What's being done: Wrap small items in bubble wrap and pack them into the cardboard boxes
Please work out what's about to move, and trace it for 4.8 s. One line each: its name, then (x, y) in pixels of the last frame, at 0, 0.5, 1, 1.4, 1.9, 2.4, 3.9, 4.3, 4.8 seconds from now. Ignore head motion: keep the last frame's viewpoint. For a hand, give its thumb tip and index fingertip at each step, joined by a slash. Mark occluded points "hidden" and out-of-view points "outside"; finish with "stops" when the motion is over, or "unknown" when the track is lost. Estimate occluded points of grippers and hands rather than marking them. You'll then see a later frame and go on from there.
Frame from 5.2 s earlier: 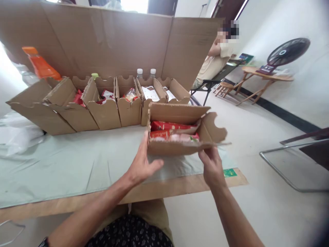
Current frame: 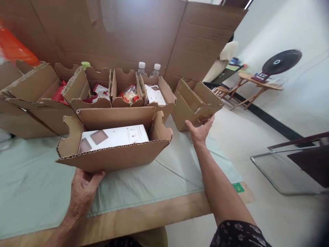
cardboard box with white carton: (117, 141) (124, 139) (131, 134) (136, 129) (131, 127) (123, 137) stops
wide bubble wrap sheet: hidden hidden hidden hidden outside outside (129, 221) (123, 211) (128, 203)
left hand: (104, 168)/(93, 162) (103, 166)/(93, 157) (106, 161)/(102, 141) (40, 159)/(39, 146) outside outside (91, 202)/(96, 203) (101, 200)/(88, 173) (119, 226)/(120, 187)

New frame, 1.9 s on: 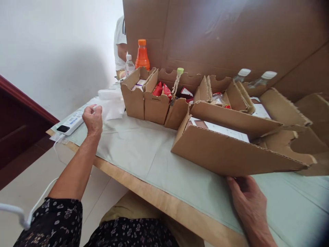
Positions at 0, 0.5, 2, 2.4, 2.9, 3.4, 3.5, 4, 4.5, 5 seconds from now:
cardboard box with white carton: (236, 142) (232, 149) stops
wide bubble wrap sheet: (105, 110) (133, 151) (207, 228) (200, 214) (190, 208) (193, 209) (191, 207) (193, 202) (190, 194) (187, 206)
left hand: (102, 107)/(100, 109) (119, 152)/(116, 148) (173, 185)/(173, 189) (177, 189)/(177, 162) (179, 221)/(185, 188) (172, 239)/(186, 200) (159, 246)/(180, 212) (169, 194)/(172, 185) (168, 179)/(165, 168) (170, 174)/(171, 164)

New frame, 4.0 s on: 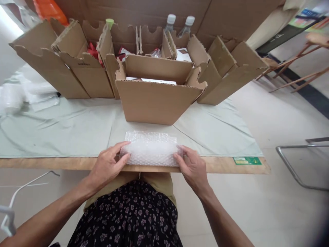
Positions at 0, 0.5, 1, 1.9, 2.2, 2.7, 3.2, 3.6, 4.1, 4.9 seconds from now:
wide bubble wrap sheet: (151, 150) (151, 146) (147, 154) (141, 157) (141, 151) (144, 150) (145, 151) (144, 147) (144, 154) (159, 165)
left hand: (128, 153)/(131, 145) (129, 142)/(125, 135) (127, 136)/(128, 129) (130, 178)/(139, 173) (130, 173)/(135, 168) (131, 160)/(134, 153) (134, 165)/(137, 159) (134, 153)/(134, 143) (145, 158)/(136, 136) (151, 177)/(160, 158)
right hand: (176, 154)/(176, 148) (171, 144)/(176, 136) (169, 164)/(175, 148) (155, 186)/(159, 164) (147, 170)/(142, 164) (151, 168)/(149, 157) (151, 163)/(146, 158) (150, 160)/(146, 153) (150, 164)/(146, 157) (167, 167)/(165, 151)

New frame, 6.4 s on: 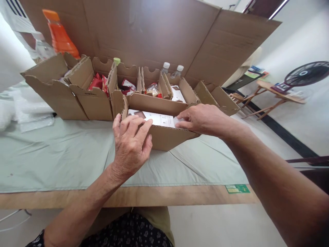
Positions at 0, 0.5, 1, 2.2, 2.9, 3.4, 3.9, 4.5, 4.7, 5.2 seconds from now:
cardboard box with white carton: (158, 124) (159, 124) (159, 123) (140, 133) (171, 143) (225, 149) (223, 140) (223, 138) (217, 134) (208, 122)
wide bubble wrap sheet: (178, 122) (177, 124) (178, 123) (170, 130) (194, 147) hidden hidden hidden hidden hidden
left hand: (147, 134)/(154, 122) (148, 133)/(154, 120) (136, 133)/(116, 105) (122, 160)/(111, 132) (145, 168)/(134, 146) (188, 167)/(181, 139) (186, 169)/(184, 146) (185, 172)/(186, 149) (185, 172)/(186, 150) (184, 172)/(186, 153)
right hand: (178, 124)/(179, 123) (181, 126)/(181, 131) (201, 128)/(200, 119) (164, 163)/(179, 134) unknown

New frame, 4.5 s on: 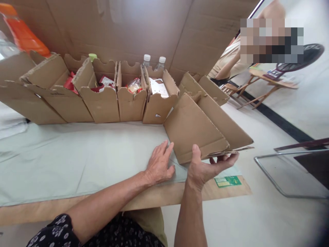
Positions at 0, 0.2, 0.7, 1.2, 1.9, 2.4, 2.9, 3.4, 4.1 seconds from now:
cardboard box with white carton: (205, 129) (198, 125) (189, 113) (188, 106) (181, 92) stops
cardboard box with white carton: (160, 96) (160, 96) (160, 96) (160, 96) (160, 96) (181, 134) (181, 153) (127, 120) (136, 118)
left hand: (171, 168)/(172, 144) (172, 168)/(172, 145) (171, 168)/(172, 148) (174, 172)/(173, 159) (174, 171)/(173, 159) (131, 159)/(133, 154) (141, 171)/(132, 143) (106, 145)/(91, 126) (113, 150)/(97, 131)
right hand: (191, 143)/(236, 147) (181, 141)/(227, 143) (177, 136)/(208, 126) (172, 132)/(184, 119) (165, 108)/(169, 91) (197, 168)/(191, 159) (190, 191)/(197, 175) (145, 142)/(148, 129) (148, 141)/(151, 137)

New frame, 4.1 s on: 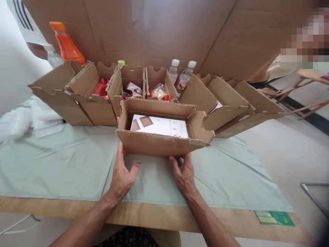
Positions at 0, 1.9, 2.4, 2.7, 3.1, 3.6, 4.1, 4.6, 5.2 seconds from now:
long bubble wrap strip: (17, 124) (17, 124) (17, 124) (8, 120) (59, 148) (132, 189) (142, 188) (148, 185) (150, 189)
left hand: (136, 160)/(122, 139) (135, 161)/(123, 136) (44, 129)/(20, 115) (7, 120)/outside (46, 158)/(50, 152) (124, 199)/(130, 167) (129, 189)/(129, 186) (101, 184)/(98, 183) (119, 190)/(115, 162)
right hand: (172, 155)/(176, 150) (164, 138)/(168, 120) (168, 191)/(162, 184) unknown

